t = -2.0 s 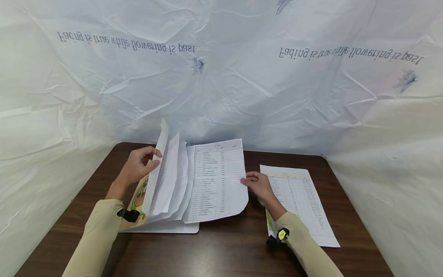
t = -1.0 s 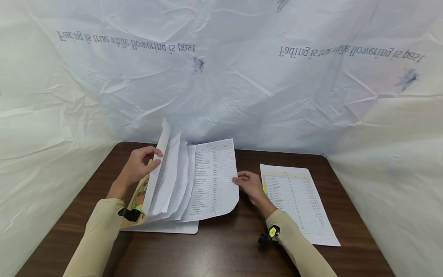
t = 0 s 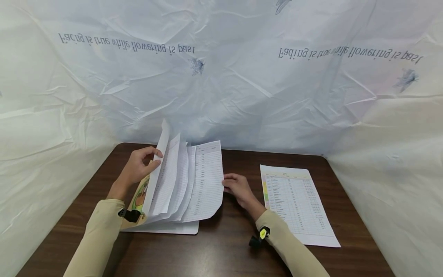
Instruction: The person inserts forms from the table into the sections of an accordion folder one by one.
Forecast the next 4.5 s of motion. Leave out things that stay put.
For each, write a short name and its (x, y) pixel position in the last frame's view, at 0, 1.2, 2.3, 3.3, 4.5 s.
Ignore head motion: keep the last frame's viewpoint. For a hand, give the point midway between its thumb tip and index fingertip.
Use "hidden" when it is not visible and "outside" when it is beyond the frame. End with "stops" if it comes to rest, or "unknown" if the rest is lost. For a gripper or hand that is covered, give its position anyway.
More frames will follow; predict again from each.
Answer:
white form with gray printed table: (195, 183) (190, 184) (185, 185) (183, 186) hidden
right hand: (222, 181) (207, 181) (197, 182) (193, 183) (229, 170)

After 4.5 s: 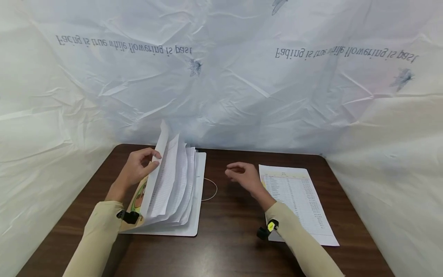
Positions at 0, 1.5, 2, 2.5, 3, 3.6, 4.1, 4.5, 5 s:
form with yellow and green margin: (296, 202) (296, 202) (293, 201) (291, 202) (287, 200) (278, 192) (262, 187) (248, 188) (238, 187)
right hand: (228, 171) (319, 195) (320, 198) (321, 200) (318, 197) (308, 188) (290, 183) (276, 183) (266, 183)

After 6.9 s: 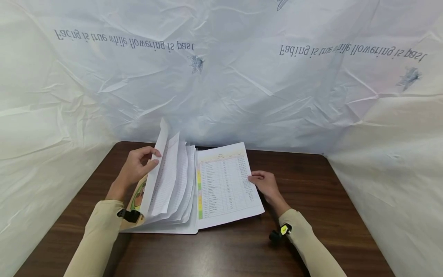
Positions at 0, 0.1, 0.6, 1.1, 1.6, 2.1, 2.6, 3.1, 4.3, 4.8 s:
form with yellow and green margin: (226, 185) (226, 185) (225, 184) (225, 183) (225, 174) (225, 177) stops

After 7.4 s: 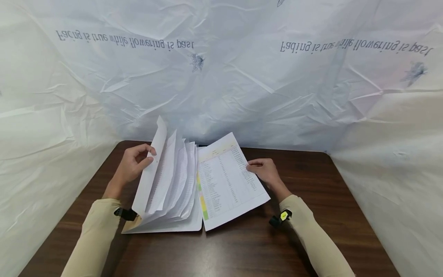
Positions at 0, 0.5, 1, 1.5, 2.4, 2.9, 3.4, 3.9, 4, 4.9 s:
form with yellow and green margin: (226, 180) (224, 176) (218, 175) (213, 176) (202, 178) (198, 178) (200, 180) (198, 181) (197, 181) (194, 182)
right hand: (249, 166) (246, 164) (242, 166) (239, 167) (230, 173) (226, 174) (227, 175) (220, 175) (220, 175) (212, 178)

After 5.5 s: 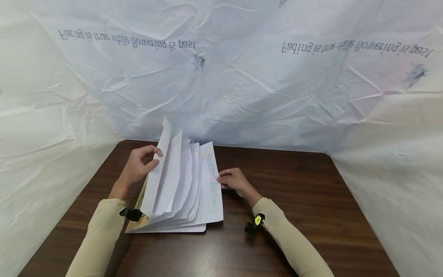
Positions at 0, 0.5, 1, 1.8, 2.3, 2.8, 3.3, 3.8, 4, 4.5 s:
left hand: (158, 159) (159, 158) (159, 159) (159, 159) (160, 159) (166, 159) (171, 161) (176, 164) (179, 165) (188, 170)
right hand: (218, 179) (208, 179) (203, 180) (200, 179) (202, 179) (213, 177) (208, 186) (206, 194) stops

